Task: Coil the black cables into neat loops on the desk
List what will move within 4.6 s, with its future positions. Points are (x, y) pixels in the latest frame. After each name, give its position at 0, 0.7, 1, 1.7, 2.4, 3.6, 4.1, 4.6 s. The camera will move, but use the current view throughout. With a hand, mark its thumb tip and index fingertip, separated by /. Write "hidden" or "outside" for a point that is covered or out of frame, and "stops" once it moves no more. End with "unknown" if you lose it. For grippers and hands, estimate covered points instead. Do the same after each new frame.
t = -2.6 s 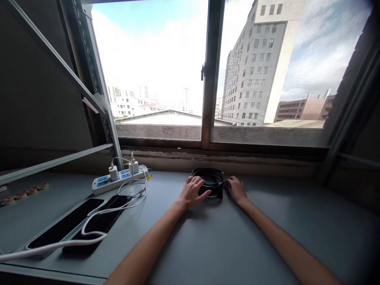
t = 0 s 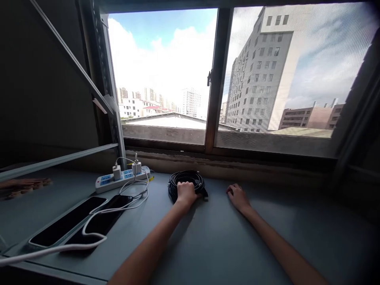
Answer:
coiled black cable: (186, 185) (171, 181) (171, 181) (171, 185) stops
looped black cable with plugs: (186, 180) (171, 177) (171, 176) (171, 176) (175, 179) (210, 169) (213, 174) (202, 164)
left hand: (202, 194)/(193, 191) (187, 183)/(178, 186) (186, 180)/(179, 187) (183, 179)/(185, 178) (179, 167)/(173, 165) (217, 140)/(219, 135) (218, 145)/(221, 140) (207, 138)/(210, 136)

